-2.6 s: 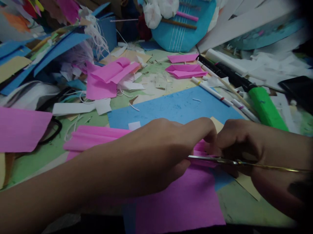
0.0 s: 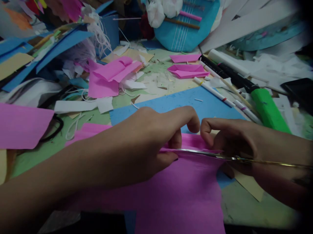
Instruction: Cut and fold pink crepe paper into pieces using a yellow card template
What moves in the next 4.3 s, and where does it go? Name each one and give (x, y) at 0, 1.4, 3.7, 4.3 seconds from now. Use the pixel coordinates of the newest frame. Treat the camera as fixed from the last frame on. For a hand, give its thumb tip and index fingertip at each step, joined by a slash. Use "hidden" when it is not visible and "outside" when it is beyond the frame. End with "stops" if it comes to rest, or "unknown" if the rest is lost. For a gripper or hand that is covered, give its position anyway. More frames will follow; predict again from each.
left hand: (170, 148)/(195, 136) (170, 148)/(195, 136) (169, 142)/(189, 127) (170, 145)/(192, 129)
right hand: (225, 177)/(218, 150) (231, 184)/(228, 153) unknown

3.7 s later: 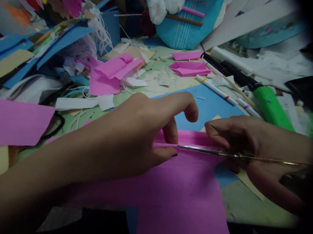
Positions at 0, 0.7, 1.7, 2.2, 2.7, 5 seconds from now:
large pleated pink crepe paper sheet: (154, 179) (154, 177) (155, 178) (156, 179) (155, 179) (150, 167)
left hand: (170, 139)/(191, 124) (171, 142)/(194, 126) (166, 141)/(196, 130) (168, 143)/(197, 132) (170, 145)/(199, 133) (180, 219)/(198, 216)

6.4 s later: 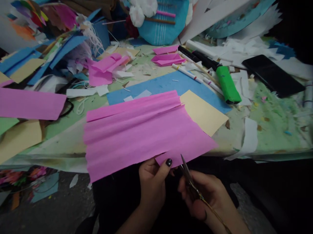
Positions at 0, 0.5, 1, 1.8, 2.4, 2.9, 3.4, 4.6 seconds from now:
large pleated pink crepe paper sheet: (143, 133) (141, 135) (141, 137) stops
gold-handled scissors: (193, 186) (190, 191) (190, 197) (188, 199) (186, 196) (187, 196) (185, 195) (184, 193)
left hand: (171, 158)/(171, 163) (166, 168)/(169, 177) (172, 170)/(172, 179) (174, 169)/(174, 185) (173, 170)/(174, 187) (173, 171)/(172, 188) stops
right hand: (198, 214)/(182, 198) (195, 228)/(179, 199) (189, 229)/(179, 203) outside/(179, 206) (179, 232)/(180, 207) (167, 216)/(178, 201) (174, 230)/(179, 204) (168, 221)/(178, 201)

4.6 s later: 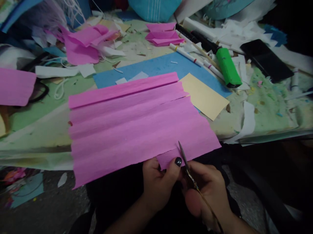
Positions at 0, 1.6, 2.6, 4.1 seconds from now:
left hand: (178, 159)/(178, 174) (171, 149)/(175, 173) (171, 150)/(176, 174) (169, 155)/(169, 159)
right hand: (182, 207)/(184, 186) (175, 200)/(179, 184) (181, 207)/(180, 185) (177, 196)/(183, 187)

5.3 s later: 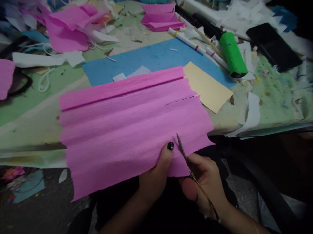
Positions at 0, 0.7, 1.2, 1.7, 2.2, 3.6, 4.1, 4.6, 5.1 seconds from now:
large pleated pink crepe paper sheet: hidden (135, 131) (135, 131) (136, 132) (135, 133) (136, 138) (137, 138) (137, 136) (137, 133)
gold-handled scissors: (192, 174) (192, 173) (192, 172) (191, 172) (191, 171) (192, 167) stops
right hand: (185, 191)/(179, 181) (183, 192)/(179, 179) (182, 189)/(183, 180) (178, 187)/(181, 178) (167, 183)/(179, 178) (179, 183)/(181, 174) (178, 182)/(181, 174) (176, 183)/(180, 175) (181, 183)/(177, 170)

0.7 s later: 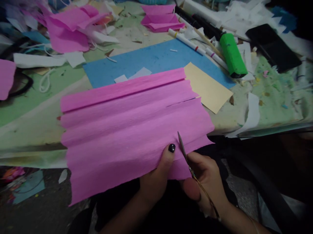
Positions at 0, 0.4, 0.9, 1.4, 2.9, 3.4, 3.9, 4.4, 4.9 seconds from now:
large pleated pink crepe paper sheet: (135, 131) (136, 131) (136, 132) (135, 133) (136, 138) (137, 138) (137, 136) (137, 133) (139, 132)
gold-handled scissors: (192, 173) (192, 172) (191, 172) (191, 172) (192, 167) (192, 166) (191, 167) (191, 165) (190, 164)
left hand: (170, 143)/(165, 139) (170, 141)/(162, 138) (170, 143)/(163, 140) (170, 143)/(163, 139) (179, 154)/(165, 139) (173, 148)/(158, 141) unknown
right hand: (183, 192)/(179, 180) (182, 189)/(183, 181) (178, 188)/(181, 178) (168, 183)/(179, 179) (180, 183)/(181, 175) (179, 182)/(181, 174) (176, 183)/(181, 176) (182, 183)/(177, 171) (174, 184)/(180, 172)

